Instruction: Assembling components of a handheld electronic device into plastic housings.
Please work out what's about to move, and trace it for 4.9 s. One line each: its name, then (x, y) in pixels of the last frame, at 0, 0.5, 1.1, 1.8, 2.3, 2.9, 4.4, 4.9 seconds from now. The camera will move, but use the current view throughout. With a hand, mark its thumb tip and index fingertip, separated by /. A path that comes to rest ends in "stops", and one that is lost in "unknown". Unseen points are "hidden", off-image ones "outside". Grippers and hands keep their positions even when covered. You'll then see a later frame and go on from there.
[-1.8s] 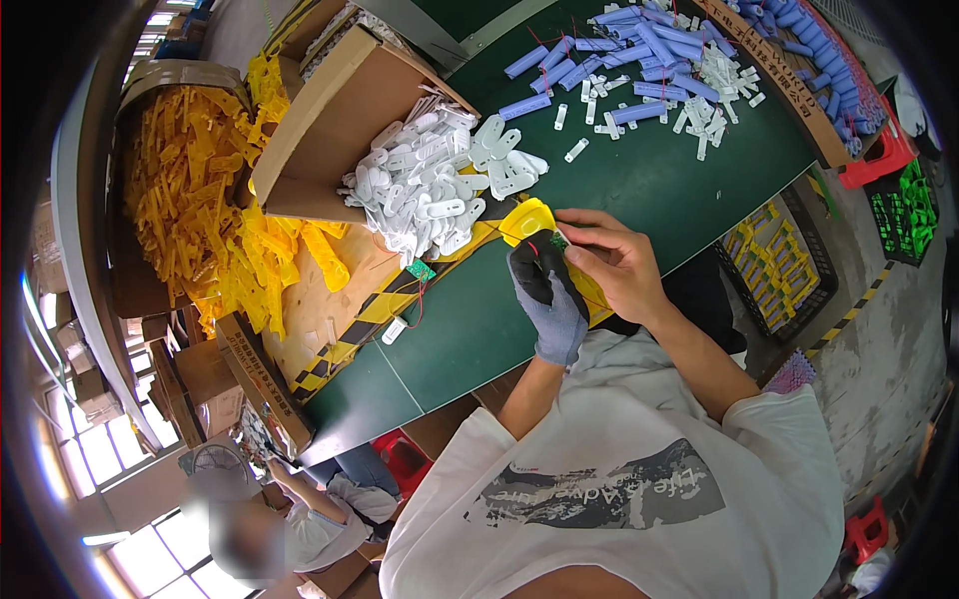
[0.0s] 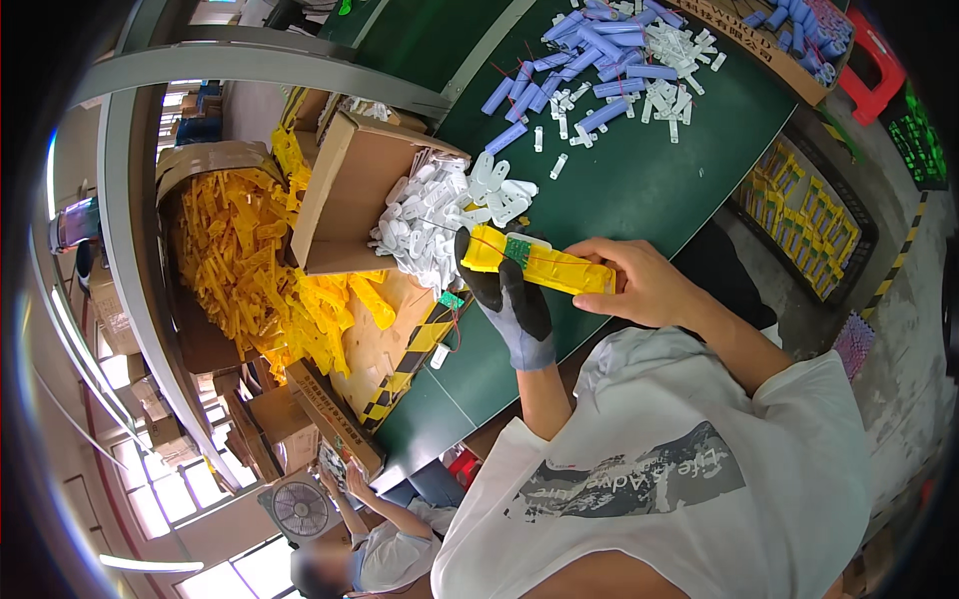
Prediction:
yellow plastic housing: (539, 264) (581, 254) (588, 250) (583, 235) (582, 223) (585, 218) (581, 225) (585, 233)
small green circuit board: (517, 252) hidden hidden hidden hidden hidden (562, 244) (562, 251)
blue cylindrical battery: (605, 114) (605, 114) (605, 114) (597, 123) (620, 148) (606, 221) (592, 218) (590, 229)
left hand: (504, 264)/(466, 230) (596, 289)/(599, 244) (584, 267)/(581, 248) (574, 255)/(571, 237) (581, 242)/(568, 219) (584, 243)/(574, 222) (580, 248)/(561, 220) (577, 253)/(567, 228)
right hand: (580, 302)/(571, 258) (624, 270)/(605, 231) (628, 267)/(607, 227) (620, 146)/(604, 118) (622, 157)/(622, 116) (626, 230)/(607, 205) (613, 227)/(589, 223) (604, 120)/(595, 105)

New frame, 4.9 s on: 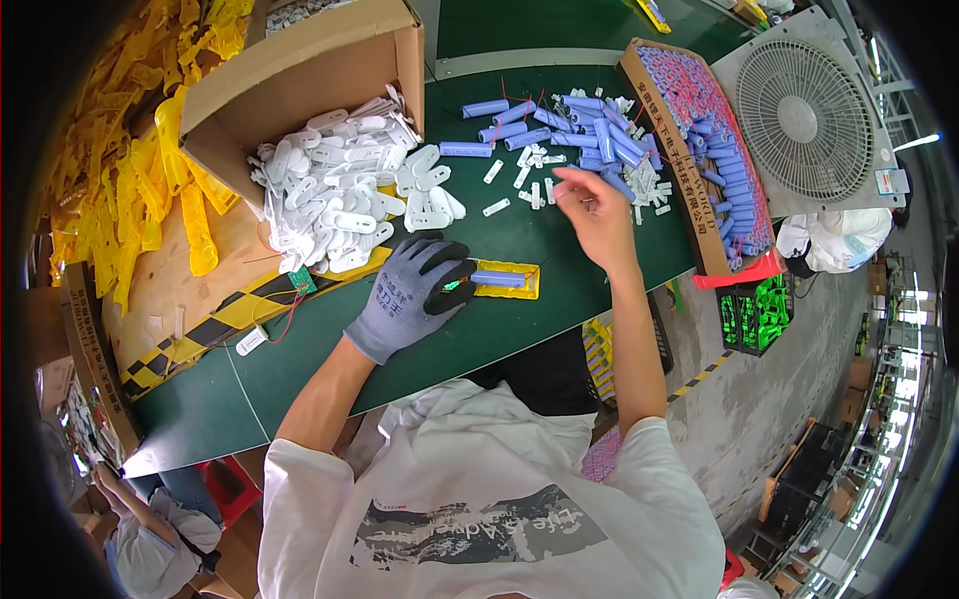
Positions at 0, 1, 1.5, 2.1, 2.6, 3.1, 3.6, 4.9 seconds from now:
yellow plastic housing: (484, 279) (485, 279) (480, 277) (483, 278) (486, 284) (483, 280) (492, 285) (535, 6)
small white plastic clip: hidden (656, 229) (526, 285) (538, 286) (538, 293) (530, 287) (537, 300) hidden
left hand: (462, 293)/(471, 266) (457, 298)/(468, 266) (456, 299)/(463, 267) (466, 298)/(472, 268) (464, 304)/(473, 273) (460, 296)/(465, 270) (460, 301)/(473, 255) (500, 299)/(506, 262)
right hand: (556, 194)/(555, 177) (663, 228)/(666, 227) (531, 271)/(533, 265) (544, 272)/(543, 266) (540, 280)/(537, 270) (528, 287)/(532, 252) (525, 317)/(525, 275) outside/(558, 2)

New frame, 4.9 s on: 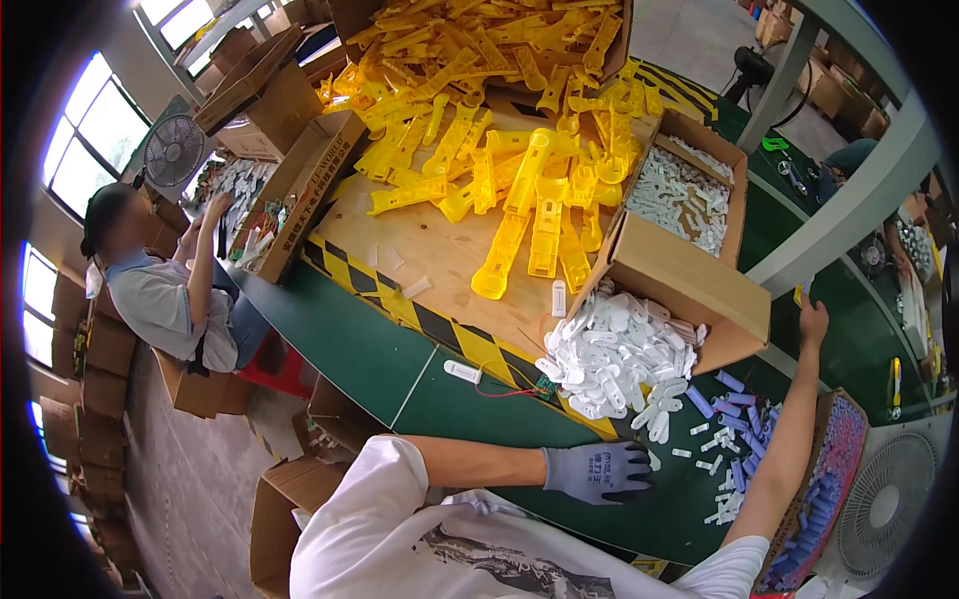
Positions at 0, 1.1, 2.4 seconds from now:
yellow plastic housing: (501, 255) (433, 283) (630, 482)
left hand: (624, 500)/(649, 482) (413, 310)/(408, 277) (577, 464)/(620, 474)
right hand: (805, 291)/(813, 299) (585, 488)/(589, 481) (643, 496)/(632, 487)

